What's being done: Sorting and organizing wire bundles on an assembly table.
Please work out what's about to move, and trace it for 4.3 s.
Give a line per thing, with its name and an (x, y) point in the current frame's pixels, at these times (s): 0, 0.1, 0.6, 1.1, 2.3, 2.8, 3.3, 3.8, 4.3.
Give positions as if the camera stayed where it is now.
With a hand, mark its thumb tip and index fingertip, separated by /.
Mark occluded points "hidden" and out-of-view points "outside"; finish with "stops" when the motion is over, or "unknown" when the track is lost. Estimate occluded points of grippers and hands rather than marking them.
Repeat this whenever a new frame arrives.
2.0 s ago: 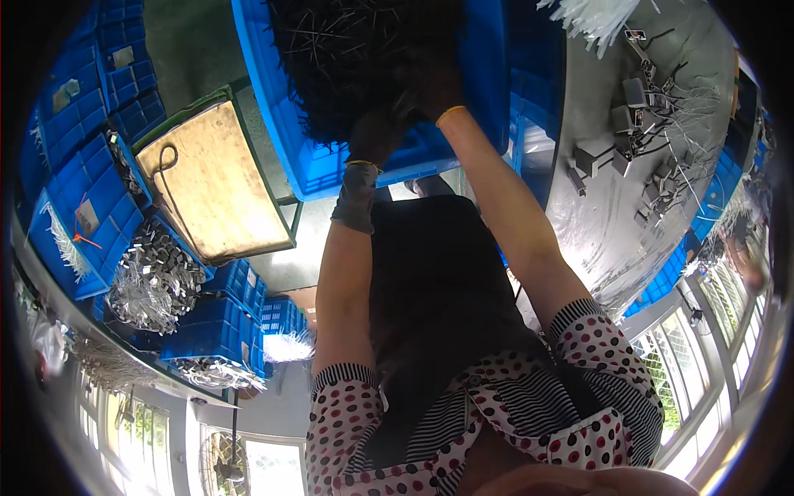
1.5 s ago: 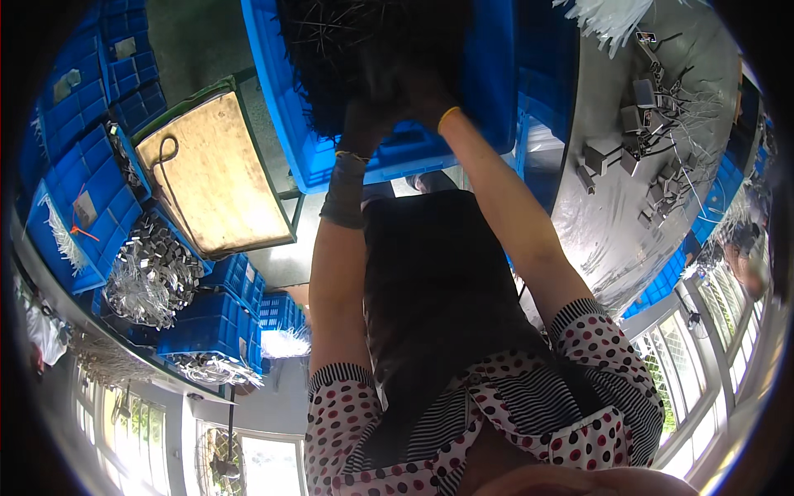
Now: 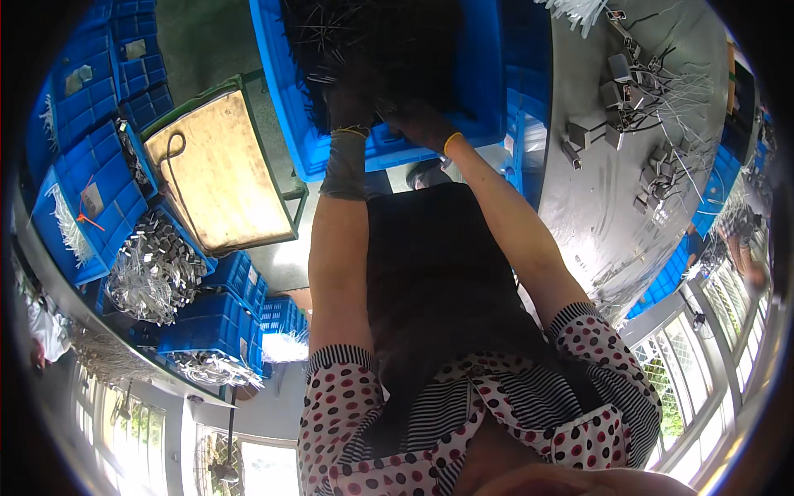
bundle of black sleeves: (354, 72) (336, 74) (372, 88) (385, 92) (361, 87) (434, 48) (453, 236) (490, 286) (567, 271)
left hand: (377, 79)/(367, 58) (357, 78)/(352, 59) (384, 98)/(386, 80) (398, 122)/(398, 119) (402, 112)/(394, 111) (467, 69)/(487, 71) (428, 276)/(435, 272) (466, 316)/(465, 307) (547, 291)/(539, 286)
right hand: (382, 116)/(386, 116) (374, 113)/(379, 120) (396, 105)/(394, 102) (410, 80)/(406, 75) (385, 63)/(376, 46) (456, 76)/(461, 57) (543, 306)/(550, 303) (534, 303)/(543, 302) (546, 319)/(548, 316)

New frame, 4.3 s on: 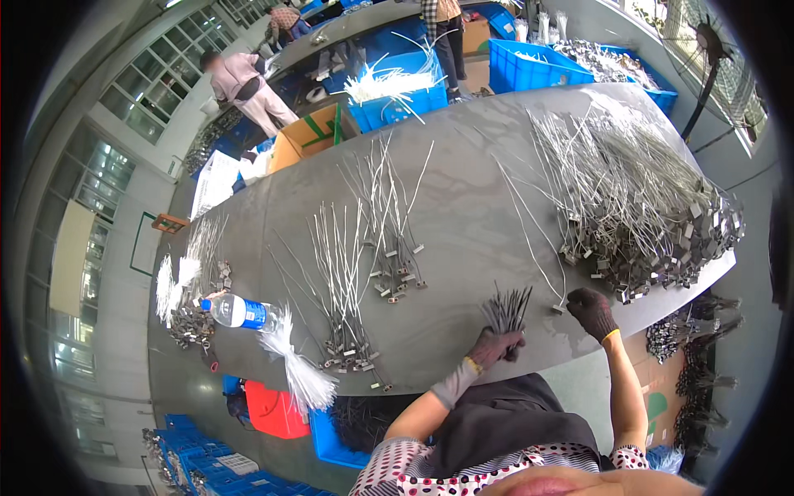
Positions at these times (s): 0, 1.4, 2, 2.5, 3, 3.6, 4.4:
bundle of black sleeves: (506, 315) (498, 282) (462, 308) (515, 315) (469, 290) (502, 254) (490, 276)
white wire with metal connector: (536, 226) (563, 361) (536, 366) (560, 368) (519, 335) (489, 206) (424, 215)
left hand: (522, 336)/(524, 338) (518, 285)/(520, 282) (490, 301)/(494, 300) (528, 324)/(532, 319) (496, 285)/(498, 294) (522, 270)/(522, 276) (510, 289)/(512, 288)
right hand: (571, 307)/(572, 298) (596, 430)/(596, 430) (601, 424)/(599, 423) (575, 386)/(573, 385) (544, 393)/(542, 391) (521, 283)/(519, 280) (563, 318)/(559, 315)

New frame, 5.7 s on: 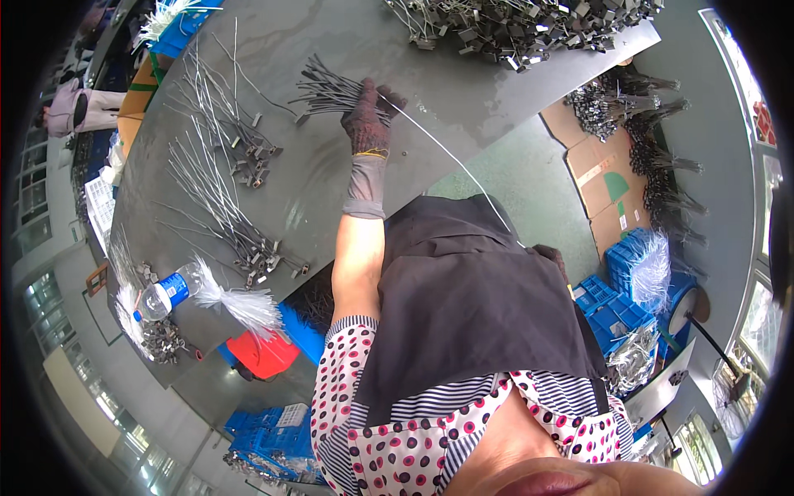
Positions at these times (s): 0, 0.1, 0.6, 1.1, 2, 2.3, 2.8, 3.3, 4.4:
bundle of black sleeves: (335, 92) (326, 96) (315, 108) (357, 97) (390, 87) (416, 85) (384, 89) (413, 92) (405, 84)
white wire with metal connector: (457, 161) (446, 158) (410, 145) (317, 86) (270, 91) stops
white wire with metal connector: hidden hidden hidden hidden (418, 16) (487, 110) (532, 176) (408, 26) (278, 59)
left hand: (364, 83)/(372, 88) (358, 87)/(365, 90) (350, 103)/(353, 102) (391, 122)/(388, 107) (421, 96)/(423, 101) (446, 90)/(454, 95) (415, 84)/(422, 89) (445, 101)/(447, 99) (427, 92)/(435, 100)
right hand: (532, 250)/(531, 252) (528, 243)/(527, 247) (491, 205)/(493, 208) (371, 77)/(382, 75) (471, 131)/(464, 129) (520, 239)/(516, 244) (548, 263)/(547, 270) (476, 103)/(474, 107) (476, 133)/(474, 128)

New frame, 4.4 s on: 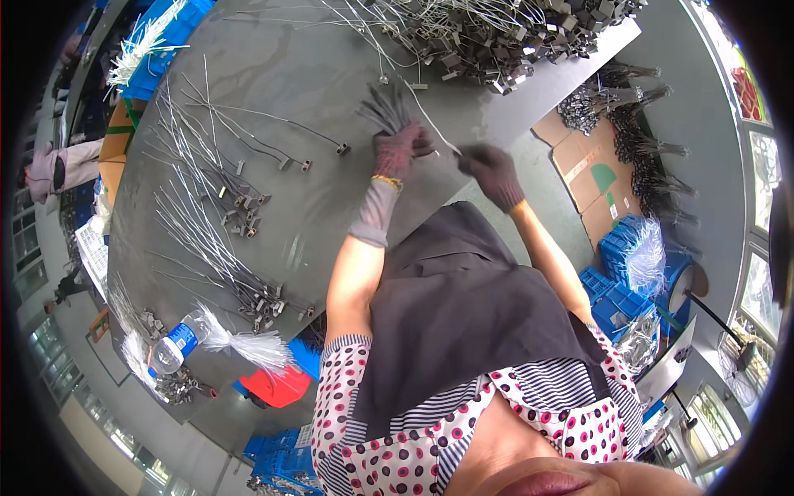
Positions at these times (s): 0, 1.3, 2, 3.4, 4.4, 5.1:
bundle of black sleeves: (388, 114) (309, 118) (298, 144) (301, 171) (292, 127) (382, 103)
white wire with metal connector: (407, 87) (450, 186) (438, 186) (399, 175) (270, 117) (270, 117)
white wire with metal connector: hidden hidden hidden hidden (357, 22) (461, 166)
left hand: (412, 120)/(421, 127) (346, 114)/(349, 112) (325, 126)/(331, 124) (332, 144)/(337, 141) (313, 135)/(310, 144) (418, 106)/(424, 109)
right hand: (466, 162)/(463, 155) (530, 249)/(531, 250) (528, 248)/(531, 251) (497, 227)/(499, 231) (398, 75)/(410, 71) (517, 263)/(511, 265)

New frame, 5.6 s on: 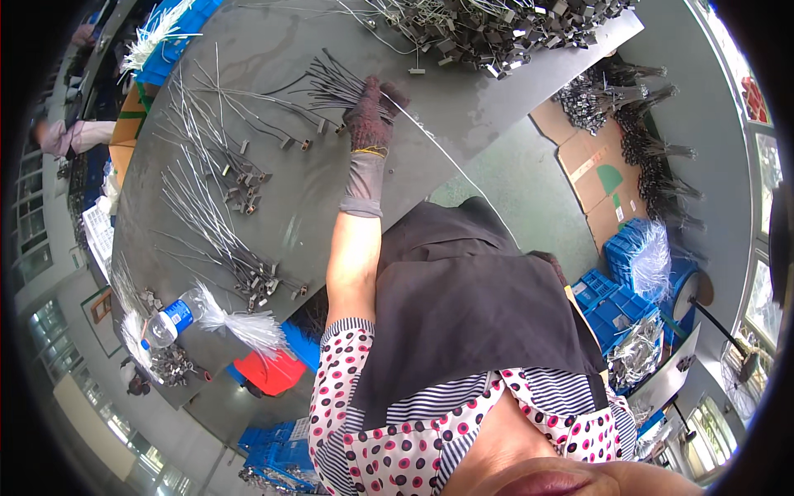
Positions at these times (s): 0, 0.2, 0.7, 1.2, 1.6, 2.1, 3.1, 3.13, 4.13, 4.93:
bundle of black sleeves: (339, 86) (348, 99) (307, 125) (338, 124) (349, 117) (299, 118) (307, 97) (302, 96) (290, 149) (251, 140)
white wire with metal connector: (453, 161) (449, 157) (440, 178) (435, 166) (427, 111) (367, 126) (285, 76) (281, 75) (242, 106) (242, 106)
left hand: (369, 82)/(377, 81) (376, 97)/(382, 97) (337, 111)/(342, 110) (366, 125)/(377, 122) (379, 110)/(390, 113) (333, 102)/(340, 101) (334, 96)/(337, 100) (332, 96)/(336, 101) (312, 141)/(321, 146) (278, 124)/(286, 124)
right hand: (526, 263)/(524, 260) (520, 238)/(518, 242) (524, 251)/(523, 251) (504, 220)/(504, 225) (457, 159)/(452, 168) (468, 185)/(463, 191) (361, 96)/(353, 116) (352, 92)/(346, 112) (318, 90)/(318, 84) (417, 77)/(426, 80)

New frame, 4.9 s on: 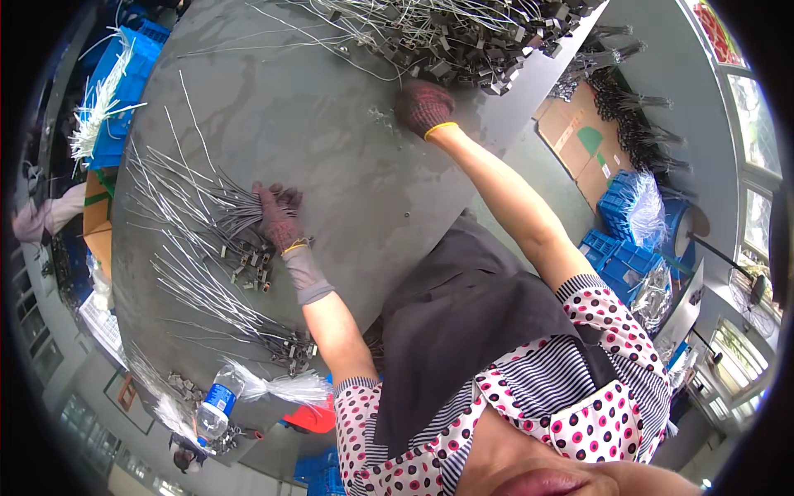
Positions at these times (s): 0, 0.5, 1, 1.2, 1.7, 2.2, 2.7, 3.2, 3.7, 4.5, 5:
bundle of black sleeves: (241, 211) (380, 137) (378, 131) (347, 136) (379, 141) (366, 121) (330, 150) (362, 166) (411, 130) (388, 141) (379, 130)
white wire with metal connector: (341, 57) (438, 100) (487, 194) (494, 198) (427, 157) (317, 89) (297, 119) stops
white wire with metal connector: hidden hidden (331, 50) (331, 50) (331, 50) (331, 50) (331, 50) (327, 43) (478, 173) (497, 203) (333, 106)
left hand: (264, 185)/(272, 182) (408, 145)/(409, 137) (412, 125)/(423, 127) (386, 118)/(399, 122) (412, 144)/(418, 141) (410, 144)/(406, 145) (356, 151)/(356, 161) (397, 169)/(399, 166) (440, 133)/(449, 134) (428, 142)/(431, 137) (424, 135)/(426, 132)
right hand: (406, 101)/(414, 101) (490, 180)/(484, 172) (544, 262)/(546, 267) (548, 264)/(550, 269) (509, 214)/(510, 207) (393, 119)/(393, 121) (398, 112)/(409, 104) (391, 101)/(396, 100) (519, 230)/(514, 228) (538, 239)/(535, 239) (456, 125)/(449, 133)

